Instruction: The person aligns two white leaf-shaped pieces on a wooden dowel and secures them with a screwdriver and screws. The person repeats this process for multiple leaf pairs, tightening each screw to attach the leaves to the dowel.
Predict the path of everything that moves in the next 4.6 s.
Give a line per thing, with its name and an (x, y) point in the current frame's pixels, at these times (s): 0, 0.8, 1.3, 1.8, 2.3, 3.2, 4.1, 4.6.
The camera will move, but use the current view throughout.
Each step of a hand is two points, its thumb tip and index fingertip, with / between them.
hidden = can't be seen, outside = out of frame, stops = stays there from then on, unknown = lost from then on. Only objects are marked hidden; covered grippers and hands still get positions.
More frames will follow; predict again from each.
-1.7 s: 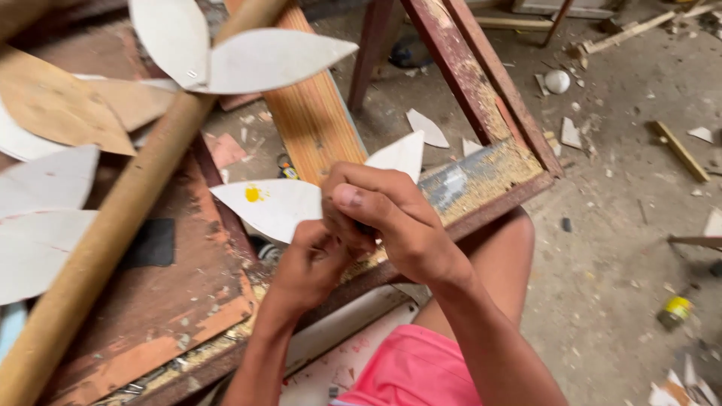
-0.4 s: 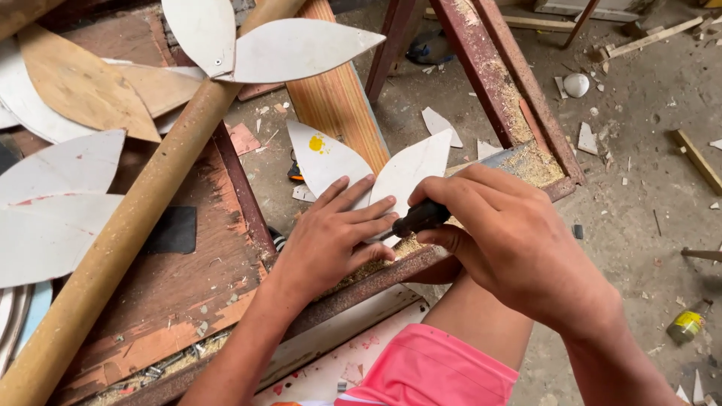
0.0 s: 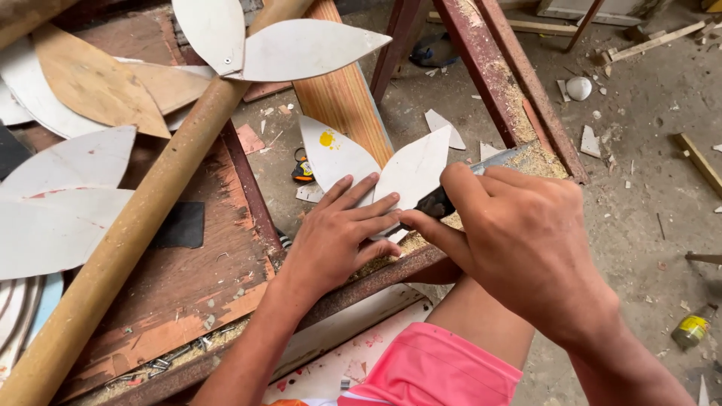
black-handled screwdriver: (429, 208) (427, 216) (429, 214) (425, 212) (428, 208) (424, 217) (420, 213) (411, 216)
pair of white leaf pieces with a yellow spot: (377, 180) (378, 175) (376, 178) (386, 176) (376, 171) (363, 185) (362, 184) (357, 183)
left hand: (397, 247)/(400, 212) (397, 245)/(399, 212) (396, 246)/(397, 213) (397, 250)/(397, 217) (404, 257)/(383, 198) (399, 261)/(376, 161) stops
right hand: (407, 202)/(468, 208) (465, 224)/(454, 189) (425, 220)/(474, 201) (409, 215)/(465, 200) (438, 226)/(432, 191) (461, 228)/(428, 184) (401, 200)/(476, 233) (459, 219)/(435, 185)

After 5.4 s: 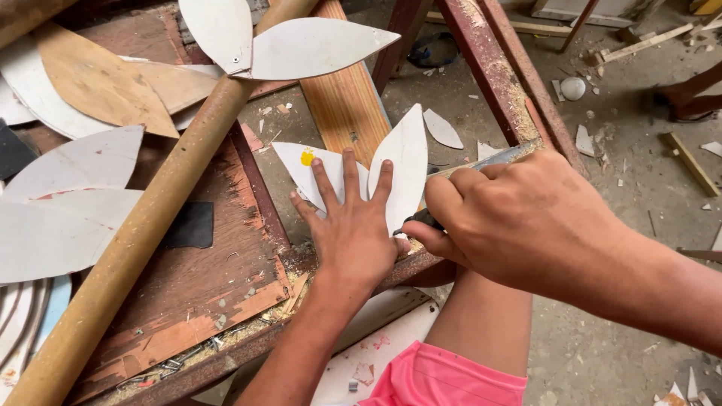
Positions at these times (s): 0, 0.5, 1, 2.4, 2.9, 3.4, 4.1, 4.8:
black-handled screwdriver: (422, 219) (409, 224) (420, 213) (449, 216) (461, 217) (501, 239) (487, 240) (482, 238)
left hand: (402, 243)/(385, 163) (402, 247)/(383, 163) (401, 248)/(381, 163) (404, 252)/(374, 170) (412, 251)/(380, 177) (411, 255)/(386, 181) (394, 252)/(393, 187) (393, 253)/(391, 187)
right hand: (409, 224)/(467, 210) (427, 236)/(438, 208) (450, 208)/(467, 194) (428, 221)/(495, 222) (433, 207)/(446, 230) (512, 220)/(508, 245) (485, 225)/(489, 249) (487, 223)/(487, 251)

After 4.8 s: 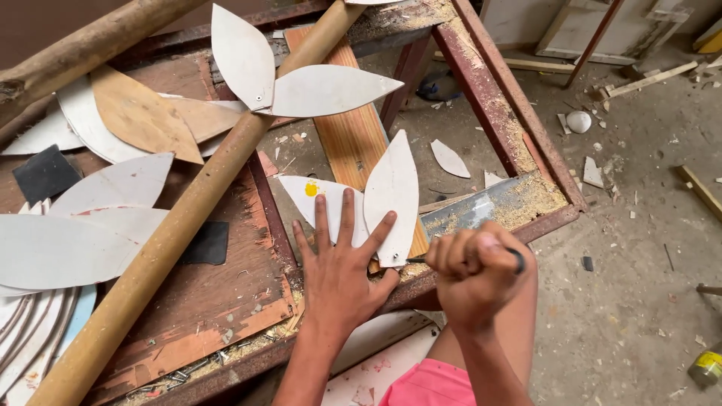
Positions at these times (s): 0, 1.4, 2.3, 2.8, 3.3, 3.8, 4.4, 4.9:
black-handled screwdriver: (472, 258) (489, 257) (478, 271) (427, 325) (451, 322) (442, 290) (443, 285) (449, 291)
pair of white leaf pieces with a yellow spot: (363, 206) (362, 203) (360, 206) (366, 198) (358, 197) (362, 200) (365, 200) (351, 184)
left hand: (394, 274)/(391, 211) (394, 271)/(389, 207) (390, 272)/(389, 208) (396, 265)/(401, 231) (381, 267)/(391, 236) (387, 267)/(391, 234) (398, 263)/(394, 230) (340, 238)/(334, 229)
right hand: (476, 245)/(477, 271) (500, 234)/(494, 267) (495, 248)/(492, 269) (440, 293)/(443, 313) (457, 286)/(442, 294) (422, 253)/(416, 266) (437, 245)/(434, 245) (436, 253)/(432, 260)

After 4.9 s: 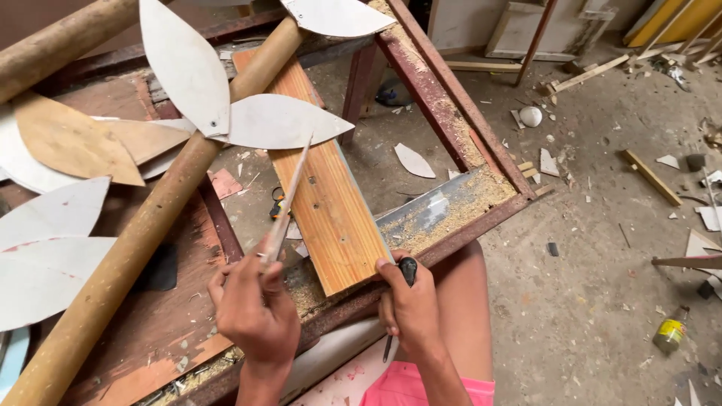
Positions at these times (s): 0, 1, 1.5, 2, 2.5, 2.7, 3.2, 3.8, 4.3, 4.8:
black-handled screwdriver: (399, 299) (412, 304) (342, 319) (323, 311) (318, 308) (313, 303) (253, 302) (269, 290) (272, 294) (275, 299)
pair of white leaf pieces with a yellow spot: (285, 203) (249, 271) (248, 268) (258, 266) stops
left hand: (276, 260)/(273, 250) (280, 349)/(275, 306) (291, 268)/(253, 222) (307, 269)/(264, 213) (308, 267)/(264, 209) (307, 265)/(262, 209) (299, 261)/(267, 209) (303, 263)/(264, 211) (277, 264)/(264, 212) (305, 261)/(264, 210)
right hand: (384, 262)/(381, 270) (414, 297)/(402, 272) (363, 323)/(356, 298) (328, 319)/(330, 294) (324, 314)/(326, 289) (315, 307)/(319, 281) (278, 310)/(249, 265) (281, 287)/(284, 261) (232, 319)/(237, 279) (253, 296)/(297, 287)

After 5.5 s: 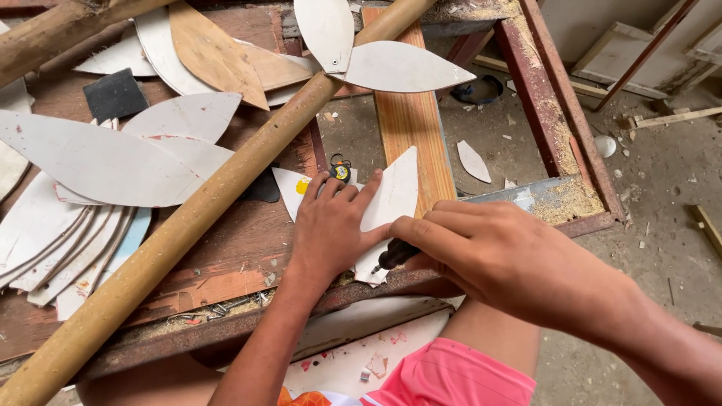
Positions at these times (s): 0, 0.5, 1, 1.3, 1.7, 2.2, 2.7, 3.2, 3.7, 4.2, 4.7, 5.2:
black-handled screwdriver: (394, 255) (395, 260) (411, 263) (398, 263) (416, 271) (393, 262) (387, 252) (415, 255) (412, 256) (396, 260) (399, 267) (399, 268)
right hand: (416, 269)/(400, 235) (392, 279)/(394, 241) (389, 262)/(452, 267) (396, 278)/(391, 235) (394, 254)/(455, 271) (404, 280)/(416, 241) (424, 266)/(396, 228) (392, 264)/(458, 263) (396, 266)/(441, 262) (427, 278)/(396, 232) (378, 269)/(415, 253) (395, 282)/(423, 248)

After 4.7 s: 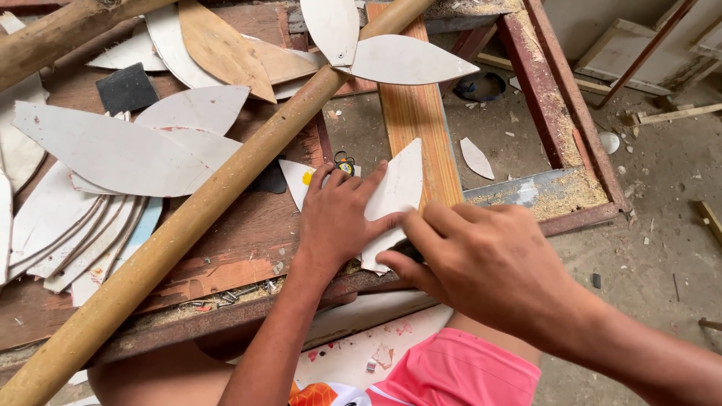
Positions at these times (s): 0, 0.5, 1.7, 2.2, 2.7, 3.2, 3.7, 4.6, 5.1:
left hand: (409, 216)/(379, 161) (411, 217)/(381, 158) (410, 217)/(382, 162) (371, 249)/(392, 232) (385, 272)/(391, 262) (385, 270)/(390, 263) (385, 269)/(380, 263) (380, 268)/(388, 247) (387, 276)/(392, 238)
right hand: (388, 252)/(424, 237) (405, 265)/(432, 231) (394, 237)/(437, 232) (401, 237)/(429, 220) (427, 248)/(425, 222) (397, 247)/(427, 233) (430, 259)/(406, 227) (411, 277)/(408, 226) (439, 247)/(416, 221)

